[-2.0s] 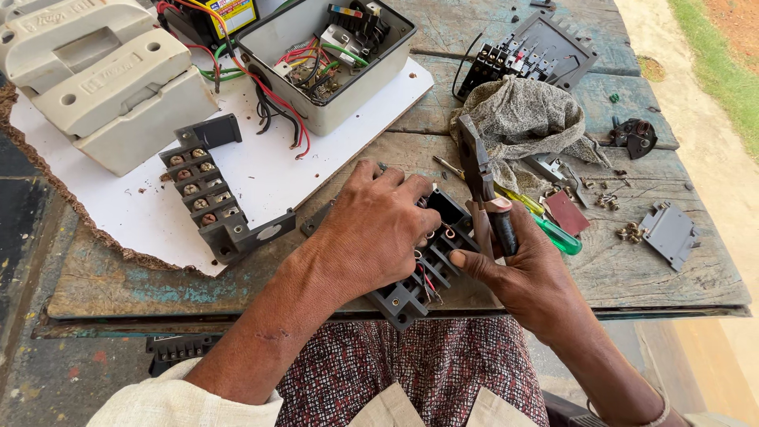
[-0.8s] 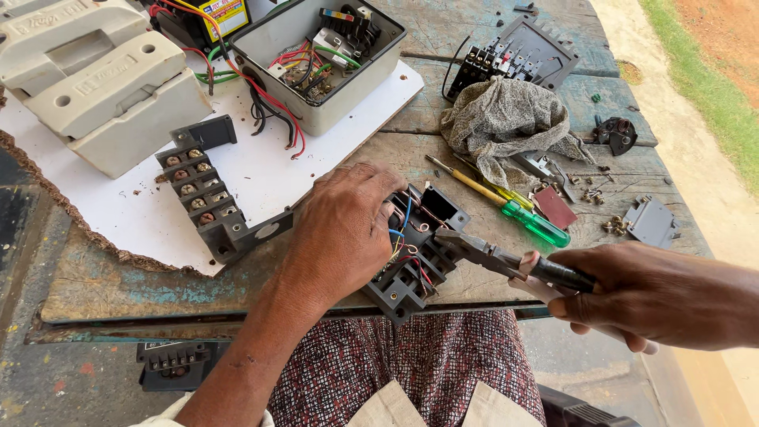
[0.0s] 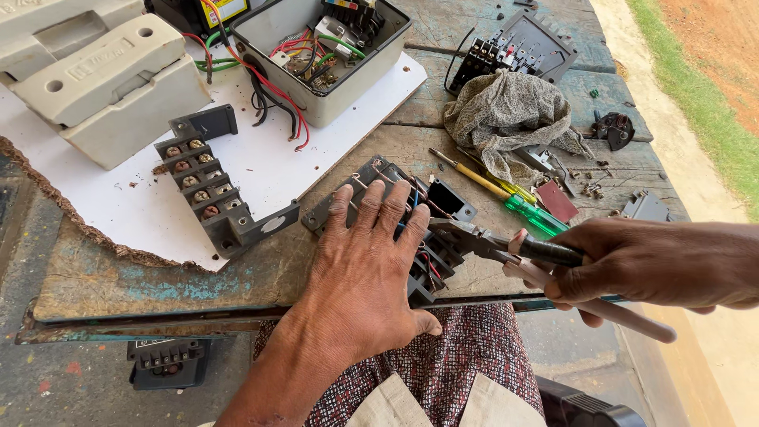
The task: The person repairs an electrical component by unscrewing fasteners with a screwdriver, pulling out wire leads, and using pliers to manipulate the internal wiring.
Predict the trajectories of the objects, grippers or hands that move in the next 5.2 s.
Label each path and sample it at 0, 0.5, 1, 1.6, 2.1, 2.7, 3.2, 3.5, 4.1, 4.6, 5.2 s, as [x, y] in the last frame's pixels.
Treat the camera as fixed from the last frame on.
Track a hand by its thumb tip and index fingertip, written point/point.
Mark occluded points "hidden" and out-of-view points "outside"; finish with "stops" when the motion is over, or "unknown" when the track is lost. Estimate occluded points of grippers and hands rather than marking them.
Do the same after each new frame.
combination pliers with pink and black-taped handles: [522, 257] [513, 279] [514, 287] [503, 298] [521, 276] [514, 276] [506, 300] [513, 291] [538, 229] [527, 208] [514, 192]
black electrical component with looped copper leads: [391, 232] [399, 233] [407, 234] stops
left hand: [442, 329]/[422, 200] [435, 309]/[421, 211] [432, 310]/[427, 209] [430, 313]/[428, 209] [431, 310]/[431, 205] [433, 313]/[426, 212] [431, 317]/[432, 212] [427, 316]/[427, 210] [434, 316]/[431, 210] [433, 319]/[430, 209] [430, 319]/[428, 216]
right hand: [557, 296]/[572, 300] [544, 317]/[558, 325] [543, 324]/[558, 334] [514, 341]/[516, 341] [548, 312]/[548, 315] [547, 322]/[561, 329] [515, 345]/[515, 341] [549, 331]/[549, 333] [591, 263]/[572, 249] [610, 207]/[586, 215] [558, 171]/[527, 182]

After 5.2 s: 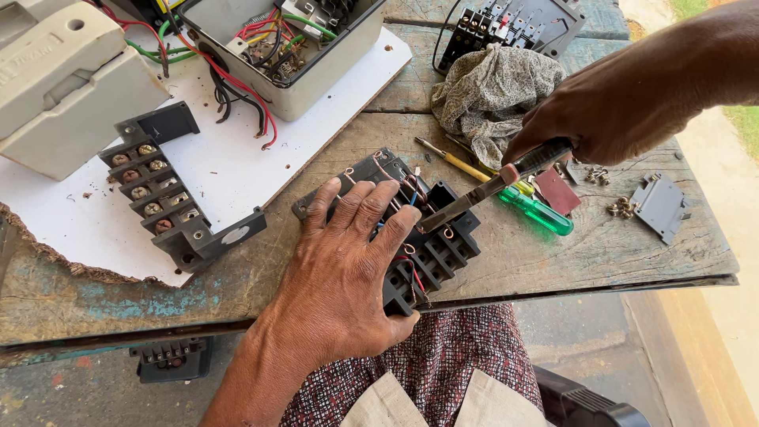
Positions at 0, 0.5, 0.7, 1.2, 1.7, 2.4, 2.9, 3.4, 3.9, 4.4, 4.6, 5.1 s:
combination pliers with pink and black-taped handles: [508, 177] [519, 210] [531, 230] [534, 235] [528, 248] [530, 260] [528, 246] [532, 289] [524, 313] [537, 286] [534, 272] [533, 290]
black electrical component with looped copper leads: [389, 228] [391, 228] [398, 230] [409, 231] [406, 233] [410, 230] [407, 232] [411, 233] [415, 240] [411, 235] stops
left hand: [413, 322]/[407, 211] [416, 321]/[393, 193] [414, 321]/[393, 185] [448, 318]/[392, 199] [445, 312]/[407, 195] [445, 312]/[410, 194] [445, 315]/[410, 197] [440, 312]/[409, 193] [442, 319]/[414, 199] [450, 312]/[411, 196] [451, 312]/[412, 195] [442, 311]/[409, 196]
right hand: [555, 153]/[522, 165] [556, 237]/[560, 227] [558, 259]/[575, 261] [553, 274]/[561, 266] [570, 274]/[550, 266] [573, 294]/[569, 287] [584, 276]/[578, 271] [575, 335]/[560, 317] [547, 368]/[537, 334] [583, 334]/[572, 311] [585, 323]/[572, 305] [563, 347]/[552, 324]

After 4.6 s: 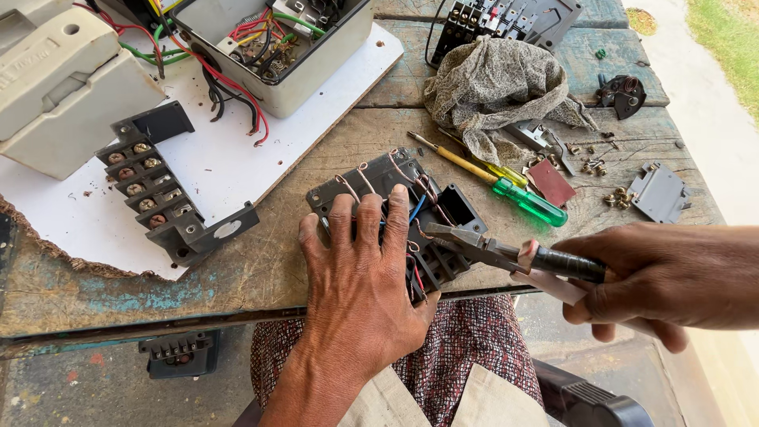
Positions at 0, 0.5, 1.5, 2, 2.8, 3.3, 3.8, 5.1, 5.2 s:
combination pliers with pink and black-taped handles: [525, 262] [525, 281] [537, 304] [534, 267] [532, 234] [532, 232] [525, 220] [502, 317] [500, 323]
left hand: [440, 303]/[398, 187] [432, 302]/[395, 188] [438, 306]/[407, 190] [439, 309]/[421, 200] [437, 308]/[420, 217] [440, 304]/[420, 216] [437, 304]/[419, 218] [442, 301]/[415, 229] [435, 308]/[418, 229]
right hand: [575, 312]/[564, 295] [554, 336]/[545, 315] [567, 342]/[563, 329] [576, 319]/[590, 316] [611, 275]/[601, 258] [606, 255]/[599, 252] [599, 237]/[595, 226] [496, 372]/[502, 351] [492, 374]/[500, 358]

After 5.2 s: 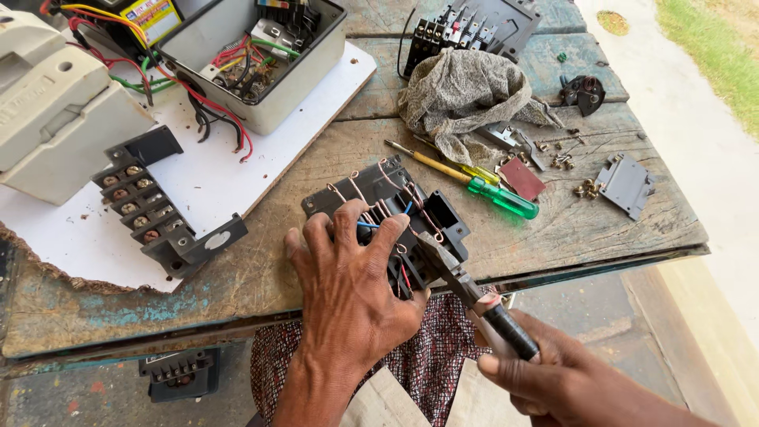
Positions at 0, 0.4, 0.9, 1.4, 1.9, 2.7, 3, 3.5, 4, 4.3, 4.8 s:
combination pliers with pink and black-taped handles: [483, 310] [507, 297] [508, 287] [506, 288] [503, 292] [522, 235] [518, 235] [547, 241] [530, 269] [495, 255] [491, 261]
left hand: [420, 298]/[399, 225] [422, 296]/[403, 217] [421, 296]/[402, 216] [423, 297]/[403, 218] [426, 287]/[400, 216] [423, 295]/[404, 216] [423, 296]/[404, 216] [428, 298]/[411, 217] [428, 301]/[423, 218] [429, 299]/[422, 223] [430, 302]/[422, 229]
right hand: [476, 357]/[486, 344] [533, 335]/[542, 332] [523, 334]/[534, 322] [522, 339]/[533, 326] [526, 339]/[539, 341] [565, 273]/[530, 197] [563, 274]/[537, 197] [572, 280]/[548, 217] [521, 299]/[519, 272] [476, 280]/[477, 269] [468, 275]/[473, 259]

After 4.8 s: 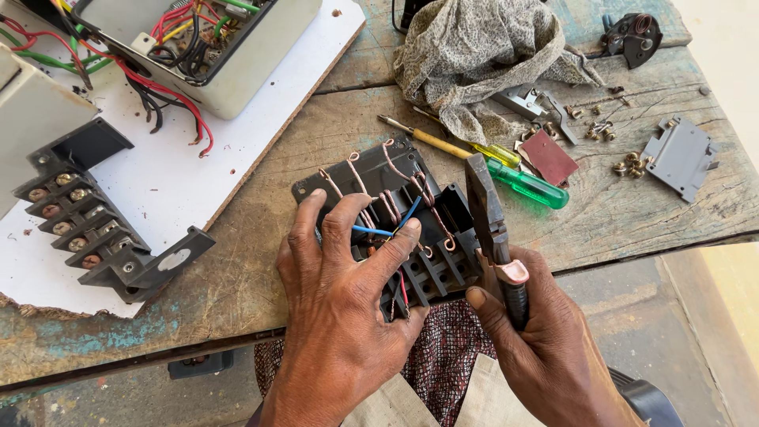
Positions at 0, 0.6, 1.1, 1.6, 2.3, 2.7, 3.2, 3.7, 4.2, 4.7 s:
combination pliers with pink and black-taped handles: [502, 272] [523, 276] [497, 324] [477, 302] [449, 189] [423, 172] [422, 183] [425, 189] [448, 216] [429, 177]
left hand: [425, 324]/[415, 240] [438, 336]/[364, 194] [386, 280]/[374, 203] [412, 312]/[381, 206] [450, 232]/[459, 210] [439, 203]/[441, 184] [435, 207]/[437, 182] [440, 213]/[417, 141] [438, 280]/[379, 171] [457, 295]/[379, 191]
right hand: [473, 290]/[480, 266] [514, 324]/[510, 289] [546, 395]/[486, 347] [556, 364]/[477, 331] [635, 147]/[441, 118] [428, 27]/[353, 80] [439, 30]/[332, 94] [455, 36]/[359, 143] [505, 110]/[394, 172] outside/[380, 98]

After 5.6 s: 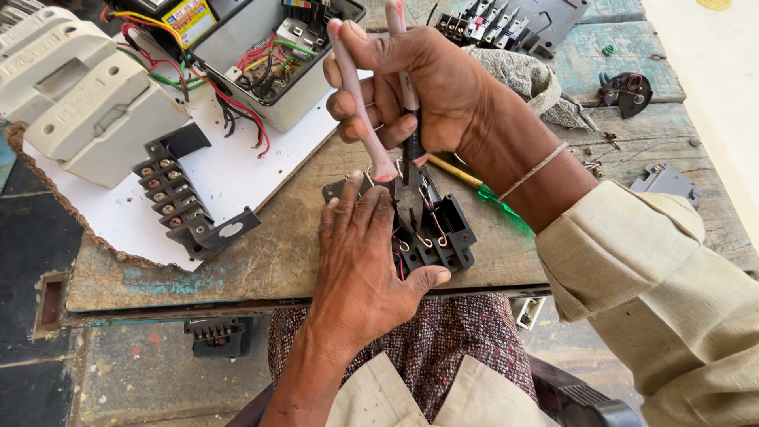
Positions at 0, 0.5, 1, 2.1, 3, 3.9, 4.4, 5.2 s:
combination pliers with pink and black-taped handles: [398, 158] [417, 175] [456, 157] [454, 174] [459, 162] [372, 195] [349, 201] [385, 197]
left hand: [447, 277]/[379, 191] [448, 279]/[396, 188] [416, 260]/[408, 223] [407, 259]/[412, 249] [417, 253]/[405, 199] [418, 255]/[384, 178] [437, 275]/[392, 171] [441, 285]/[401, 175]
right hand: [350, 27]/[353, 85] [440, 65]/[360, 83] [555, 46]/[491, 104] [533, 55]/[439, 64] [570, 39]/[474, 60] [336, 166]/[329, 217] [293, 195]/[326, 229] [337, 152]/[346, 210]

